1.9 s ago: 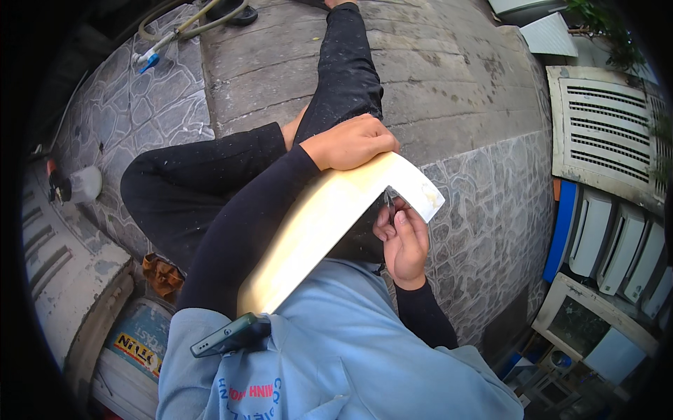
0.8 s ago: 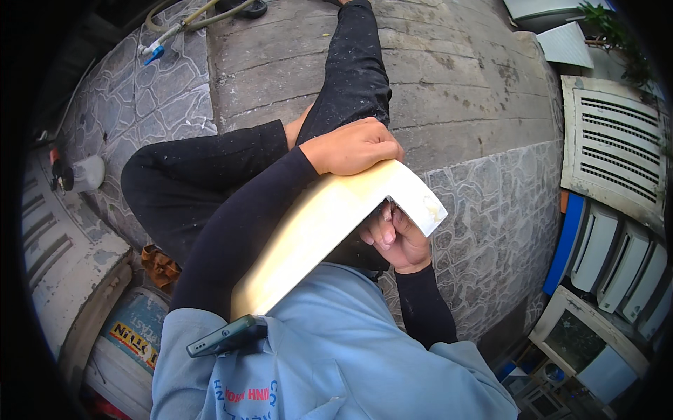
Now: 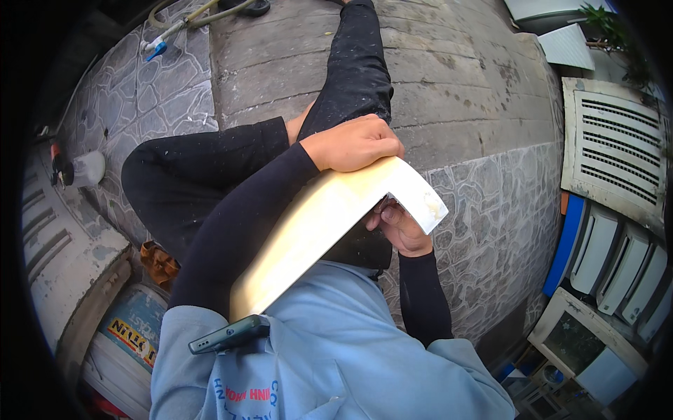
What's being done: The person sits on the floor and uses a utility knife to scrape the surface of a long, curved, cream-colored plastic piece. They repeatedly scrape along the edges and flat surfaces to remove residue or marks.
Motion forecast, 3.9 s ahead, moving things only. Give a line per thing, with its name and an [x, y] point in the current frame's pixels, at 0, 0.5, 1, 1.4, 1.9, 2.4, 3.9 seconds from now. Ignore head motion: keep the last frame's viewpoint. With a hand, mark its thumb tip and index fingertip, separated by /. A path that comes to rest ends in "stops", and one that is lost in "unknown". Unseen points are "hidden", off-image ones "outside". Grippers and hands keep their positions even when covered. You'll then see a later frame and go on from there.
long curved cream plastic panel: [319, 224] [317, 220] [319, 222] [320, 222] [315, 215] [322, 226] [322, 240]
dark utility knife blade: [385, 204] [384, 201] [386, 203] [386, 205] [412, 201] [444, 197] [415, 212]
left hand: [394, 150]/[387, 166] [391, 148]/[384, 165] [393, 152]/[386, 168] [392, 151]/[385, 167] [393, 150]/[389, 165] [395, 157]/[386, 172] [406, 161]/[384, 168]
right hand: [383, 213]/[378, 192] [388, 210]/[380, 193] [395, 220]/[390, 211] [407, 227]/[398, 231] [469, 241]/[470, 231] [447, 210]/[455, 188] [423, 218]/[423, 212]

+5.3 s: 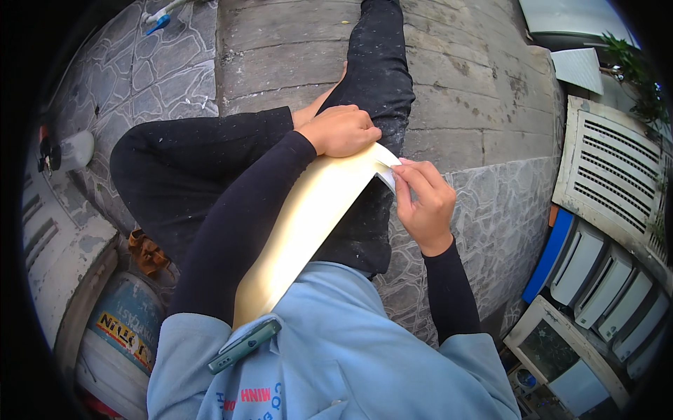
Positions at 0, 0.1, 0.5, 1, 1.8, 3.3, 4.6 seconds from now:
dark utility knife blade: [392, 169] [397, 158] [392, 169] [395, 166] [388, 170] [387, 171] [401, 154]
right hand: [401, 170]/[399, 166] [403, 166]/[402, 161] [402, 169]/[400, 163] [401, 171]/[401, 166] [395, 173]/[397, 172] [396, 172]/[401, 174] [408, 157]/[402, 147]

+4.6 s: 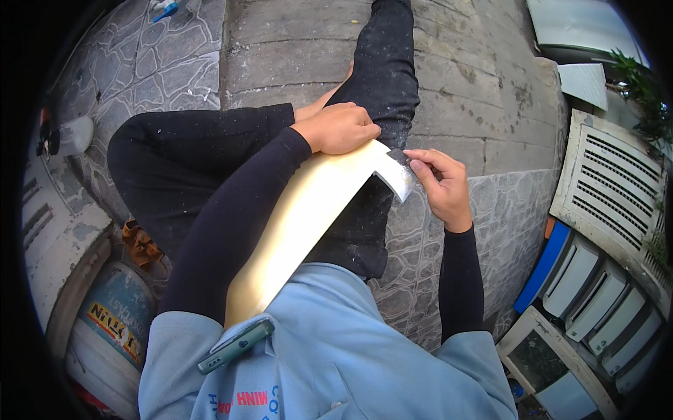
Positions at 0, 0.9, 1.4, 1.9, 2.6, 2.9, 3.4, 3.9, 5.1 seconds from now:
long curved cream plastic panel: [304, 220] [302, 220] [300, 219] [301, 221] [300, 220] [298, 221] [294, 215] stops
dark utility knife blade: [405, 161] [403, 164] [400, 173] [403, 161] [400, 158] [396, 167] [392, 163] [390, 162] [386, 166]
right hand: [411, 163]/[406, 153] [406, 169]/[403, 154] [411, 178]/[410, 164] [410, 174]/[404, 156] [409, 169]/[402, 154] [407, 173]/[400, 158] [406, 170]/[398, 155] [405, 168]/[398, 154] [402, 166]/[395, 152]

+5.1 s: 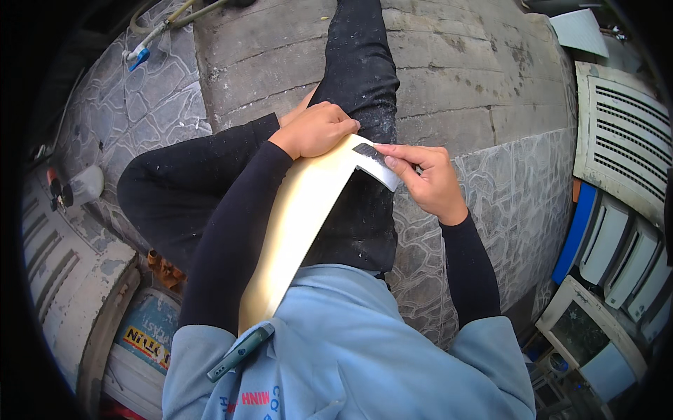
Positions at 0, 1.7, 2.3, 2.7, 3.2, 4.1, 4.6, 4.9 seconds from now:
long curved cream plastic panel: [297, 218] [292, 216] [293, 214] [292, 214] [292, 213] [290, 212] [288, 210] [287, 205]
dark utility knife blade: [374, 154] [369, 148] [369, 155] [370, 155] [366, 159] [368, 161] [373, 154] [377, 141]
left hand: [357, 123]/[345, 134] [348, 124]/[341, 139] [348, 122]/[337, 136] [347, 124]/[335, 137] [347, 122]/[336, 136] [344, 123]/[335, 138] stops
right hand: [391, 151]/[381, 138] [385, 152]/[375, 140] [385, 155]/[374, 143] [384, 158]/[373, 148] [383, 160]/[370, 150] [382, 159]/[371, 149] [388, 156]/[376, 145] [388, 146]/[380, 135]

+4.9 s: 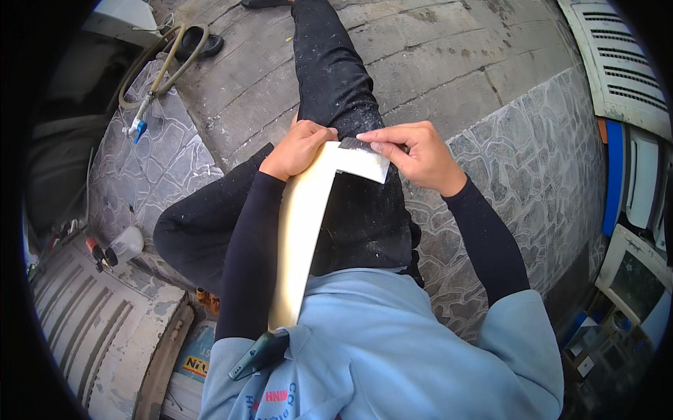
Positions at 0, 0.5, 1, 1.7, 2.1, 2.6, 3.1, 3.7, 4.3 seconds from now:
dark utility knife blade: [362, 146] [362, 144] [359, 144] [362, 150] [363, 168] [364, 167] [364, 162] [362, 156] [358, 147]
right hand: [374, 148]/[363, 140] [377, 143]/[365, 136] [375, 144]/[362, 136] [376, 150]/[362, 141] [378, 166]/[365, 158] [379, 165]/[365, 158] [380, 161]/[367, 155] [378, 156]/[365, 147] [374, 147]/[361, 139]

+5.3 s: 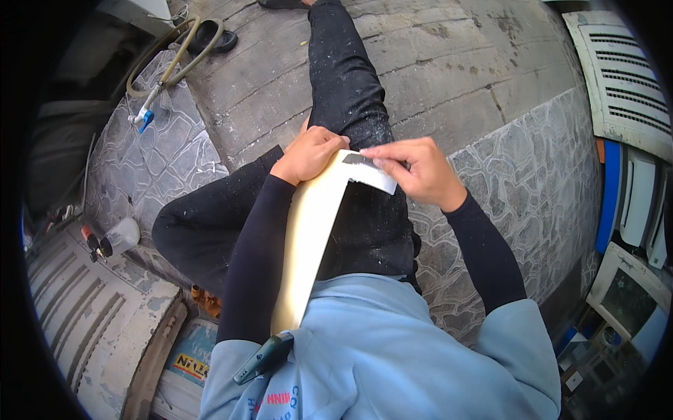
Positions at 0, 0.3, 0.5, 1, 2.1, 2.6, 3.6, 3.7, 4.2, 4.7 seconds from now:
dark utility knife blade: [365, 162] [366, 168] [368, 162] [368, 168] [372, 157] [374, 157] [375, 152] [377, 165] [375, 170] [372, 166]
right hand: [380, 158]/[368, 150] [382, 165]/[369, 158] [383, 164]/[371, 156] [383, 166]/[371, 158] [386, 157]/[374, 149] [389, 156]/[375, 147] [390, 153]/[378, 144] [391, 164]/[380, 155] [389, 170]/[377, 162] [386, 165]/[374, 156]

